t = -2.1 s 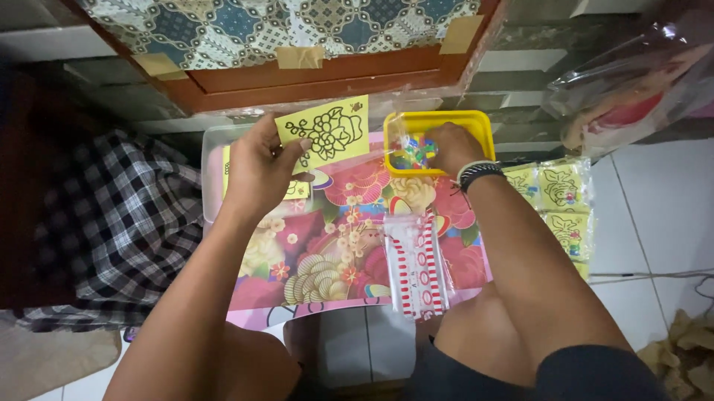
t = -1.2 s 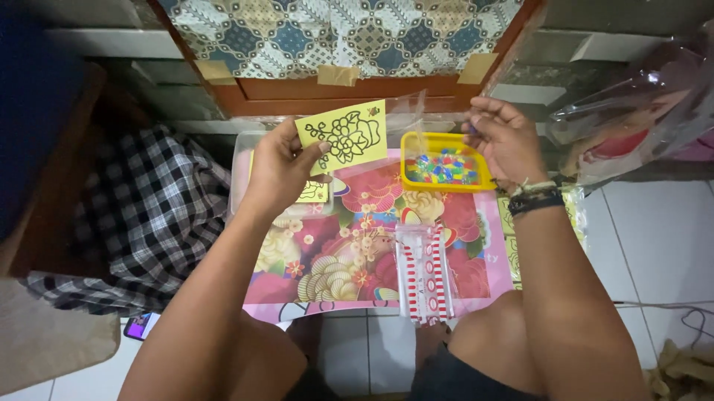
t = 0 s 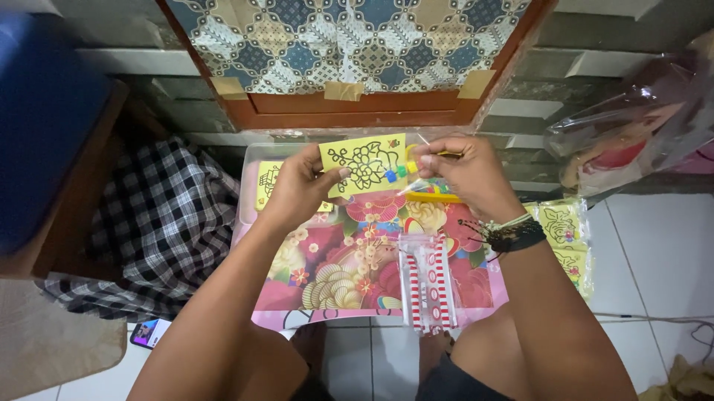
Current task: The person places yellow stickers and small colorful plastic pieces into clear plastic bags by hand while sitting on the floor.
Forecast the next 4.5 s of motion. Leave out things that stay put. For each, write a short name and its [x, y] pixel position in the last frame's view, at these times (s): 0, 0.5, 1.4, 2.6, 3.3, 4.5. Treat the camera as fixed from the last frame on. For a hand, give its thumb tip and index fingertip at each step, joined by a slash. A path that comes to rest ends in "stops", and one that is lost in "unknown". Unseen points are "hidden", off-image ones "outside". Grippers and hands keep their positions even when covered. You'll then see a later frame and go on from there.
clear bag with yellow flower sticker: [366, 165] [361, 165] [359, 161] [275, 147] stops
strip of colorful plastic pieces: [406, 169] [379, 170] [348, 170] [257, 161] [262, 160] [264, 159]
left hand: [345, 170]/[341, 159] [359, 173]/[346, 159] [360, 163]/[342, 150] [271, 152]/[256, 141] [275, 152]/[260, 141] [278, 150]/[262, 139]
right hand: [422, 160]/[419, 148] [398, 166]/[404, 155] [384, 171]/[370, 165] [337, 161]/[329, 145] [333, 164]/[335, 139] [365, 142]/[365, 138]

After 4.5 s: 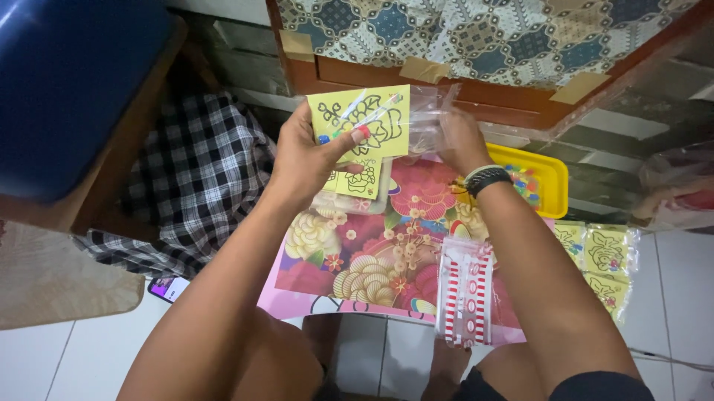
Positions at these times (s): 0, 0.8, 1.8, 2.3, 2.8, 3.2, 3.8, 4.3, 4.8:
clear bag with yellow flower sticker: [364, 124] [457, 152] [492, 169] [478, 138] [478, 192] [483, 201] [490, 207] [482, 203] [473, 195]
strip of colorful plastic pieces: [343, 136] [436, 166] [473, 177] [468, 162] [477, 213] [490, 220] [498, 230] [489, 224] [481, 208]
left hand: [363, 130]/[343, 112] [449, 160]/[423, 135] [482, 165]/[464, 153] [468, 145]/[439, 134] [478, 176]/[454, 129] [475, 163]/[474, 171] [488, 188]/[508, 167] [475, 191]/[493, 160] [458, 184]/[463, 171]
right hand: [434, 130]/[433, 126] [535, 158]/[538, 152] [581, 173]/[504, 151] [564, 161]/[573, 159] [516, 182]/[517, 178] [530, 175]/[521, 172] [537, 173]/[537, 160] [511, 189]/[514, 173] [513, 190]/[512, 177]

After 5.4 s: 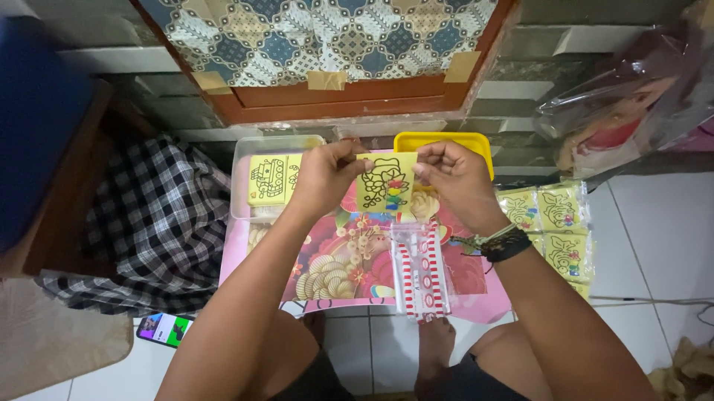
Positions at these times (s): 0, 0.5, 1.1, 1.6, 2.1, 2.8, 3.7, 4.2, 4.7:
clear bag with yellow flower sticker: [386, 182] [433, 180] [536, 283] [525, 299] [547, 300] hidden hidden hidden hidden
strip of colorful plastic pieces: [395, 195] [447, 195] [540, 293] [547, 308] [563, 309] hidden hidden hidden hidden
clear plastic bag: hidden hidden hidden hidden hidden [397, 241] [363, 219] [328, 192] [299, 199]
left hand: [369, 169]/[362, 167] [392, 161]/[392, 146] unknown
right hand: [417, 167]/[417, 156] [463, 169]/[463, 163] [556, 279]/[555, 278] [516, 283]/[521, 279] [507, 287]/[514, 284] [403, 236]/[397, 227] [362, 204]/[361, 205] [341, 181]/[340, 178] [310, 185]/[305, 178]

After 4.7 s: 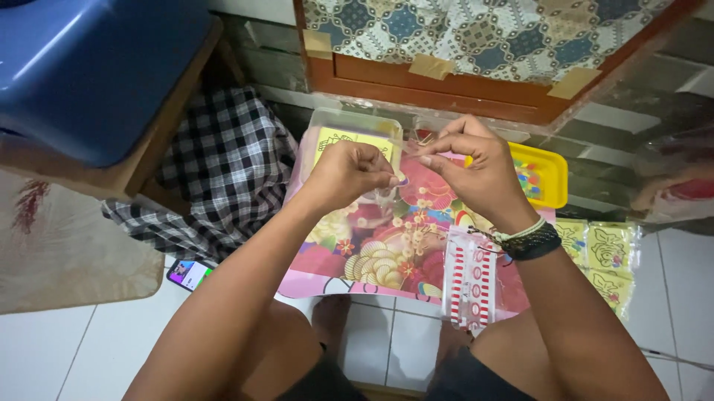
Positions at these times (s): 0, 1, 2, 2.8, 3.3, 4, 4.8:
clear plastic bag: [399, 175] [391, 170] [345, 143] [353, 147] [380, 163] [464, 184] [466, 182]
yellow flower sticker: [376, 149] [376, 149] [376, 149] [376, 149] [468, 127] [484, 176] [450, 196]
left hand: [388, 183]/[391, 178] [378, 161]/[382, 116] [330, 164]/[339, 150] [329, 163]/[336, 147] [373, 169]/[382, 155] [451, 181]/[477, 125] [467, 177]/[475, 137]
right hand: [421, 163]/[420, 154] [411, 174]/[406, 167] [379, 184]/[383, 173] [404, 140]/[402, 138] [506, 131]/[518, 117] [515, 168]/[523, 159] [490, 182]/[487, 174]

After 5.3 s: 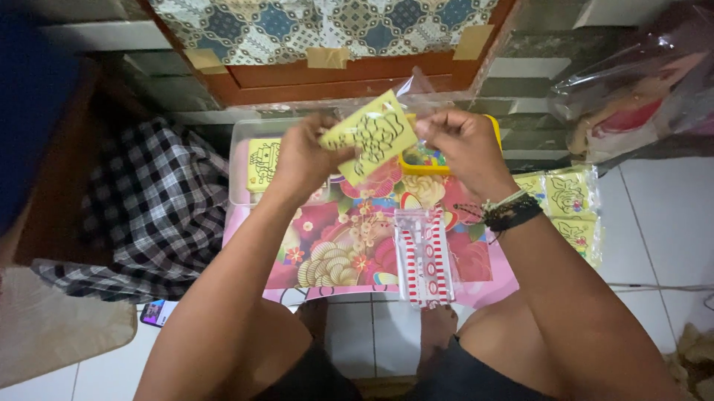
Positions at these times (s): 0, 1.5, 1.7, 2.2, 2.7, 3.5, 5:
clear plastic bag: [382, 128] [337, 120] [337, 123] [317, 124] [325, 125] [353, 122] [357, 123]
yellow flower sticker: [370, 137] [322, 126] [322, 130] [303, 133] [312, 130] [339, 129] [339, 127]
strip of colorful plastic pieces: hidden hidden hidden [443, 143] [458, 139] [476, 86] [345, 123]
left hand: [357, 152]/[342, 131] [304, 139]/[300, 124] [301, 143]/[294, 128] [282, 147]/[273, 132] [290, 142]/[284, 126] [321, 137]/[314, 120] [337, 123]/[328, 114]
right hand: [419, 127]/[421, 130] [462, 141]/[458, 142] [446, 159]/[452, 148] [436, 160]/[446, 149] [458, 142]/[461, 138] [485, 89]/[478, 74] [402, 101]/[370, 119]

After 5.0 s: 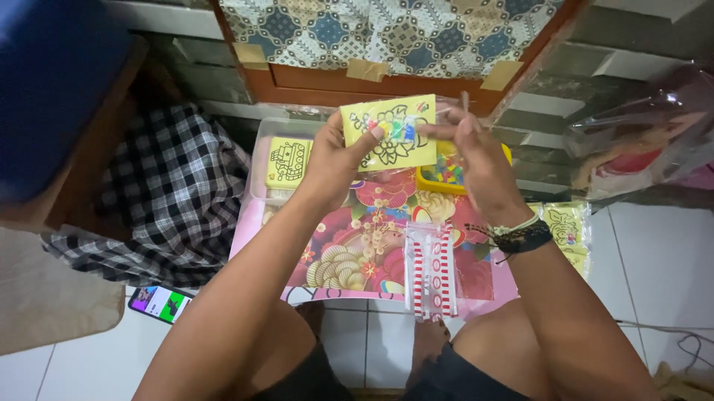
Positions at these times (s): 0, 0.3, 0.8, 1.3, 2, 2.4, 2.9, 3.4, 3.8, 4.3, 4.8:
clear plastic bag: [402, 131] [402, 134] [379, 123] [288, 106] [283, 106] [304, 102] [372, 123] [388, 137] [403, 149] [401, 156] [388, 137]
yellow flower sticker: [388, 133] [389, 135] [367, 126] [275, 109] [271, 109] [289, 104] [356, 124] [372, 136] [389, 149] [397, 155] [375, 137]
strip of colorful plastic pieces: [390, 130] [385, 132] [365, 126] [275, 112] [270, 110] [287, 105] [351, 124] [368, 137] [384, 147] [381, 155] [355, 140]
thin wooden stick: hidden hidden hidden hidden hidden [415, 78] [434, 121] [448, 132] [428, 155] [410, 157] hidden
left hand: [381, 129]/[371, 120] [380, 128]/[372, 121] [357, 120]/[345, 111] [269, 109]/[254, 100] [266, 109]/[255, 93] [284, 108]/[274, 92] [346, 118]/[335, 105] [368, 133]/[355, 123] [380, 145]/[370, 133] [391, 159]/[380, 144] [374, 143]/[358, 127]
right hand: [456, 117]/[414, 129] [409, 145]/[406, 135] [405, 136]/[409, 143] [386, 133]/[379, 133] [362, 141]/[375, 136] [437, 93]/[436, 81] [455, 125]/[458, 120] [468, 136]/[469, 134] [434, 162]/[435, 157] [414, 161]/[416, 153] [437, 147]/[433, 137]

